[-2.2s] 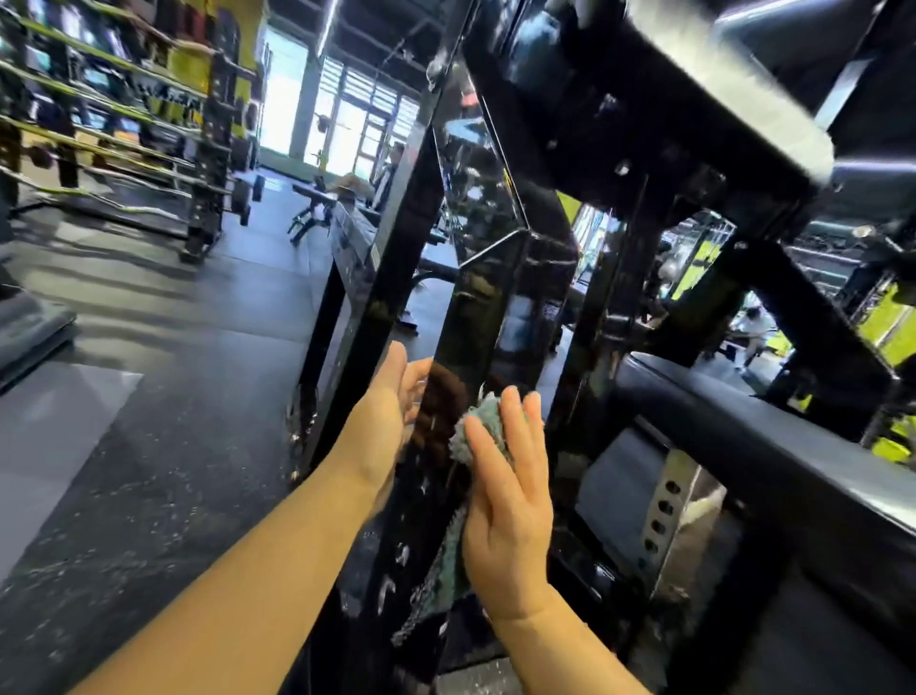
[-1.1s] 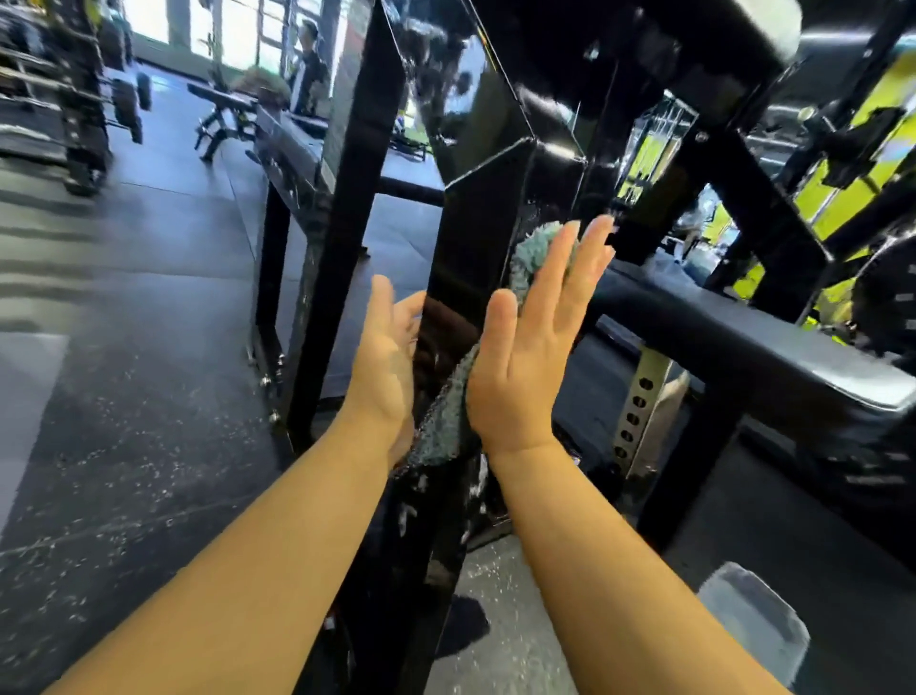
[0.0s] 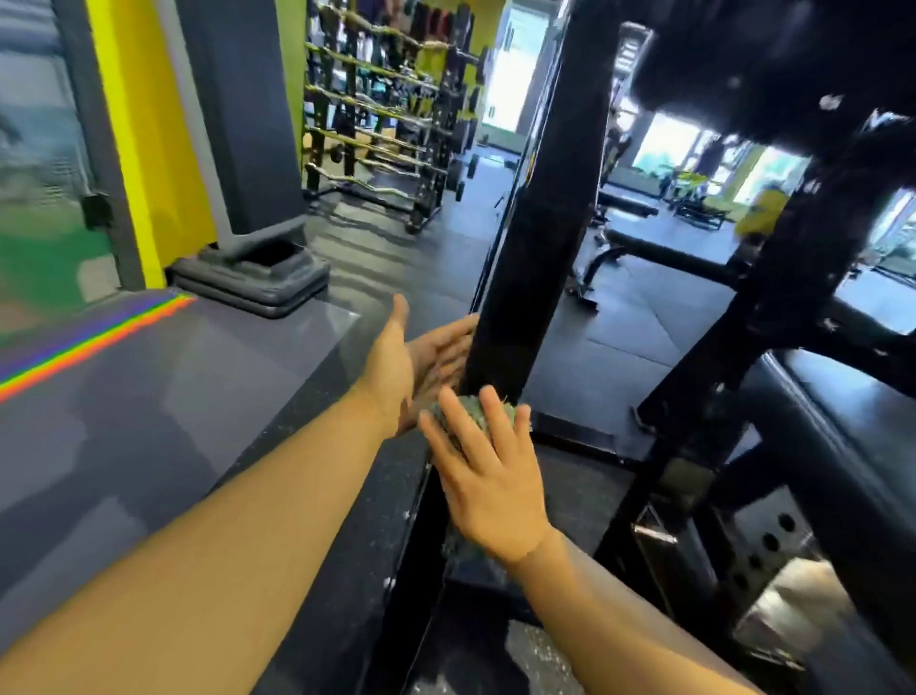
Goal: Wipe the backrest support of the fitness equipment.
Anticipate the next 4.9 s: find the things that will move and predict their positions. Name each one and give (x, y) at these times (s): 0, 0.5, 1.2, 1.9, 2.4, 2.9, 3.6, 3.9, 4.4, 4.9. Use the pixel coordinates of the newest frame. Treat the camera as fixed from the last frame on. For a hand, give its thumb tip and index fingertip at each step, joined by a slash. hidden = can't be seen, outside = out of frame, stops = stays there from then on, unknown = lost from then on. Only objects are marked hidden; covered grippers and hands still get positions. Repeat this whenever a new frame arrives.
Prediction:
gray-green cleaning cloth: (474, 411) (437, 425) (419, 509) (410, 493) (463, 444) (438, 602) (503, 611) (535, 496) (419, 465) (439, 412)
left hand: (399, 295)/(474, 328) (400, 420)/(450, 421) (391, 439)/(441, 455) (385, 465)/(432, 480) (384, 435)/(424, 441) (397, 560)/(418, 552) (489, 555)/(518, 560) (437, 445)/(470, 433) (407, 397)/(435, 400) (416, 397)/(456, 400)
right hand: (442, 444)/(423, 398) (435, 440)/(453, 396) (398, 511)/(460, 498) (443, 446)/(506, 432) (444, 444)/(503, 425) (482, 516)/(492, 485) (565, 545)/(507, 521) (590, 409)/(568, 425) (416, 477)/(419, 430) (429, 432)/(461, 376)

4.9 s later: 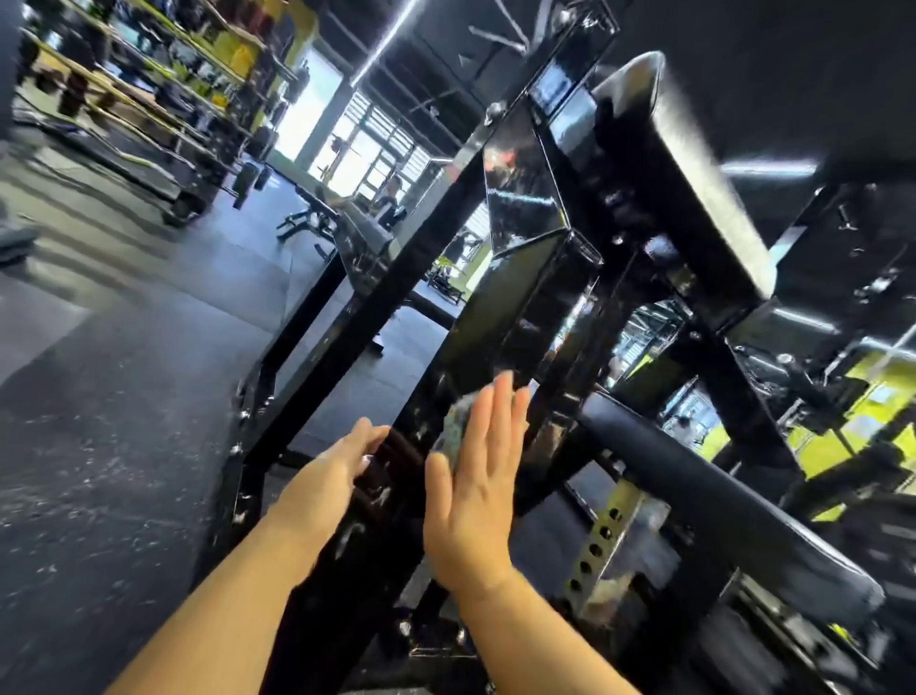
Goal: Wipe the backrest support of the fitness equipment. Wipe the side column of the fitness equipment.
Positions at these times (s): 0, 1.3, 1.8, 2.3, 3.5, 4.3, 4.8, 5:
gray-green cleaning cloth: (455, 427) outside outside outside outside outside (354, 584) (377, 583)
left hand: (366, 417)/(402, 421) (282, 542)/(320, 575) (225, 612)/(258, 651) (188, 690)/outside outside outside outside (230, 658)/(268, 621)
right hand: (437, 450)/(489, 389) outside/(359, 672) unknown

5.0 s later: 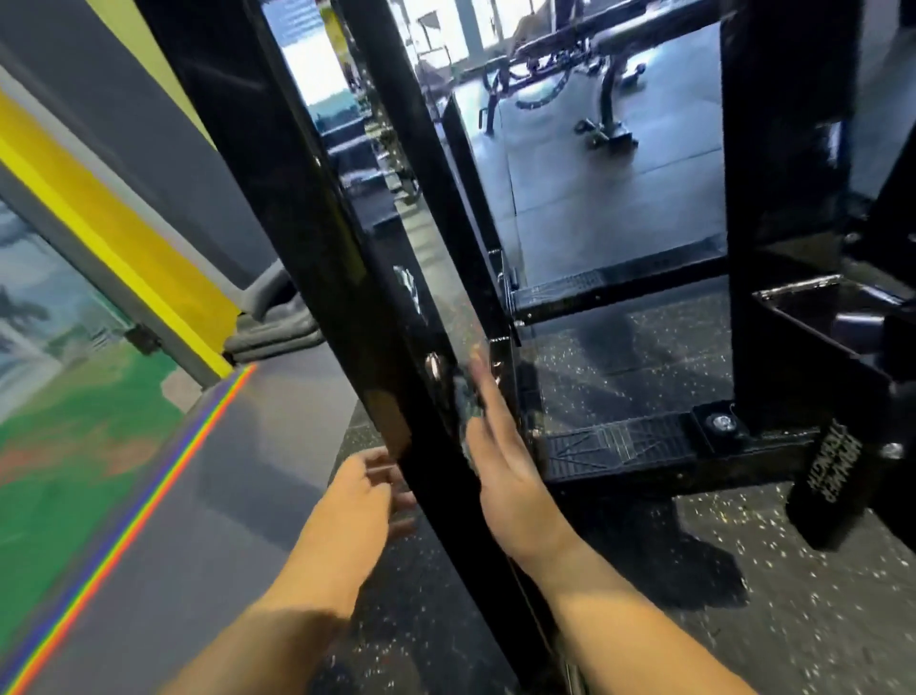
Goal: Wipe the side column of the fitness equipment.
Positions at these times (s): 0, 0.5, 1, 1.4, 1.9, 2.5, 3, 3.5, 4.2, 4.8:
gray-green cleaning cloth: (465, 401) (422, 293) (387, 218) (367, 189) (367, 177) (400, 218) (401, 187) (417, 231) (430, 286) (453, 320)
left hand: (380, 492)/(407, 459) (352, 382)/(370, 335) (330, 322)/(348, 280) (332, 283)/(317, 258) (342, 288)/(330, 259) (345, 295)/(336, 259) (351, 301)/(355, 271) (353, 297)/(361, 265) (352, 287)/(352, 263) (346, 290)/(360, 265)
right hand: (473, 418)/(470, 362) (421, 311)/(407, 260) (384, 230)/(399, 163) (353, 207)/(379, 125) (350, 186)/(377, 102) (398, 227)/(412, 165) (378, 174)/(398, 136) (403, 233)/(404, 205) (403, 270)/(427, 246) (435, 312)/(452, 294)

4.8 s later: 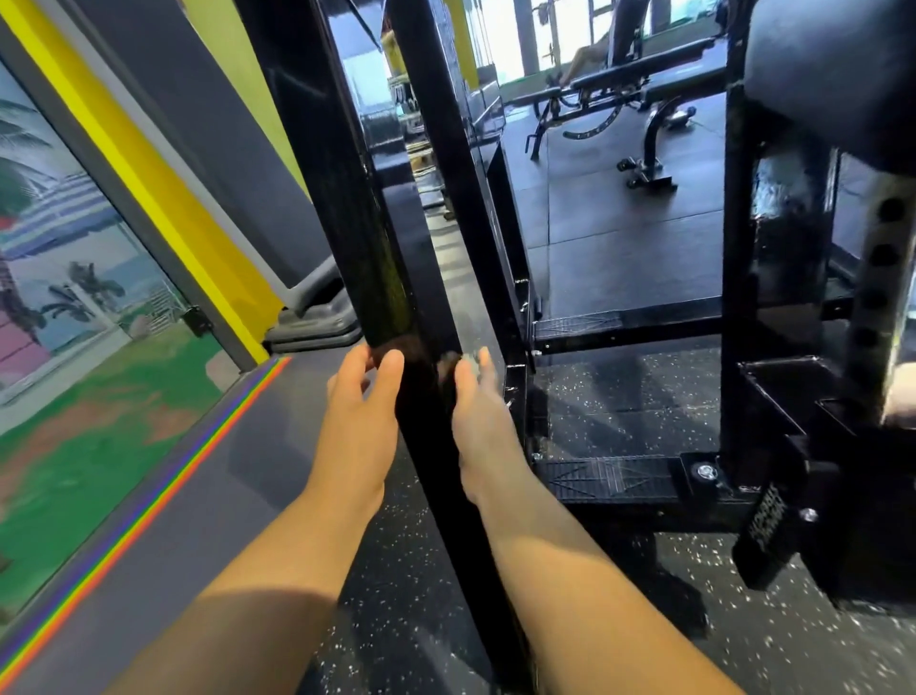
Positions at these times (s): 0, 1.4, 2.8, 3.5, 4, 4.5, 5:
gray-green cleaning cloth: (474, 367) (461, 313) outside outside outside outside outside
left hand: (398, 344)/(410, 326) (362, 332)/(362, 267) outside outside outside outside outside
right hand: (460, 361)/(476, 344) (447, 316)/(465, 285) outside outside outside outside outside

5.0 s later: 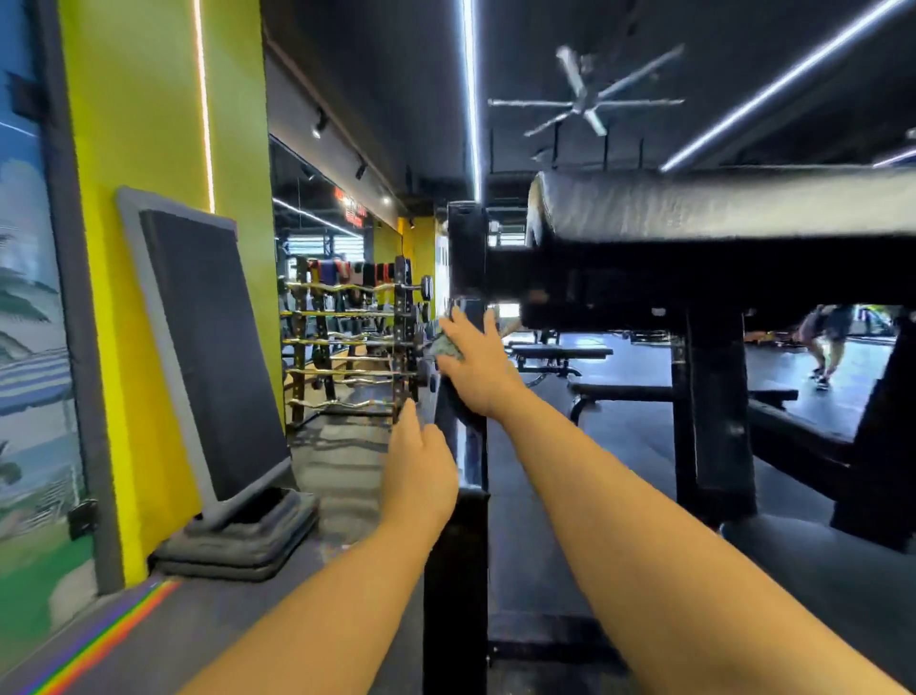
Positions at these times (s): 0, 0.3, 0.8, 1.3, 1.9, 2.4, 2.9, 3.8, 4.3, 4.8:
gray-green cleaning cloth: (442, 347) (449, 333) (445, 321) (437, 363) outside outside outside outside outside outside
left hand: (424, 421)/(408, 393) (416, 420)/(420, 393) (394, 421)/(417, 404) (375, 441)/(391, 432) outside/(412, 672) outside outside outside outside outside
right hand: (442, 348)/(443, 311) (447, 335)/(444, 313) (447, 327)/(451, 306) (431, 369)/(422, 357) outside/(403, 673) outside outside outside unknown

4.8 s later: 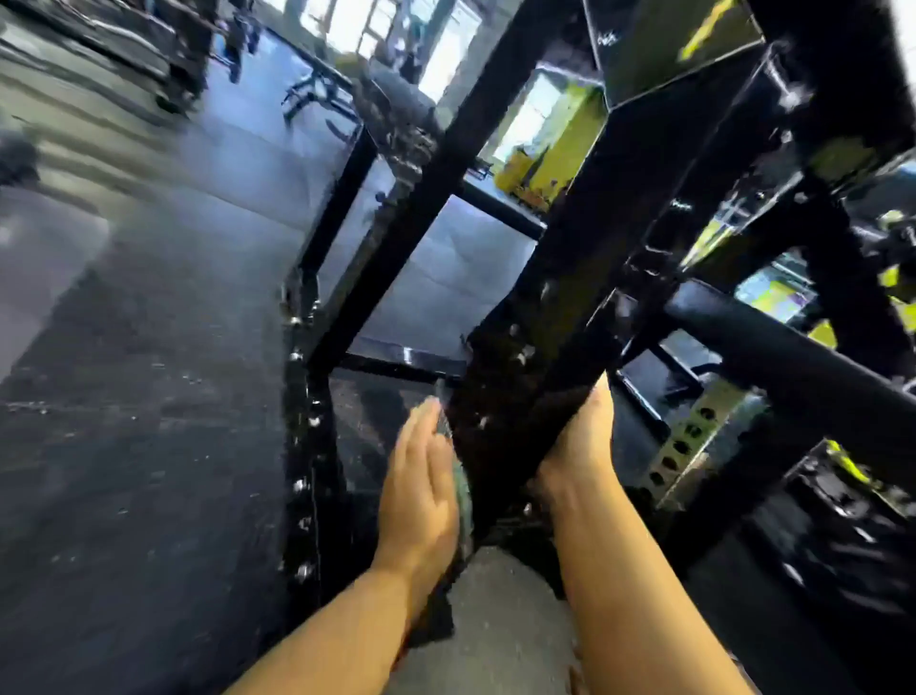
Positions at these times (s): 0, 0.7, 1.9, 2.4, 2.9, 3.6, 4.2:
gray-green cleaning cloth: (461, 494) (437, 446) (541, 409) (577, 371) (594, 304) (598, 237) (651, 166)
left hand: (438, 427)/(437, 391) (445, 354)/(433, 406) (525, 328)/(509, 275) (532, 282)/(525, 247) (566, 211)/(548, 171) (598, 197)/(569, 156) (656, 172)/(646, 95)
right hand: (572, 337)/(528, 328) (554, 355)/(549, 386) (588, 386)/(528, 372) unknown

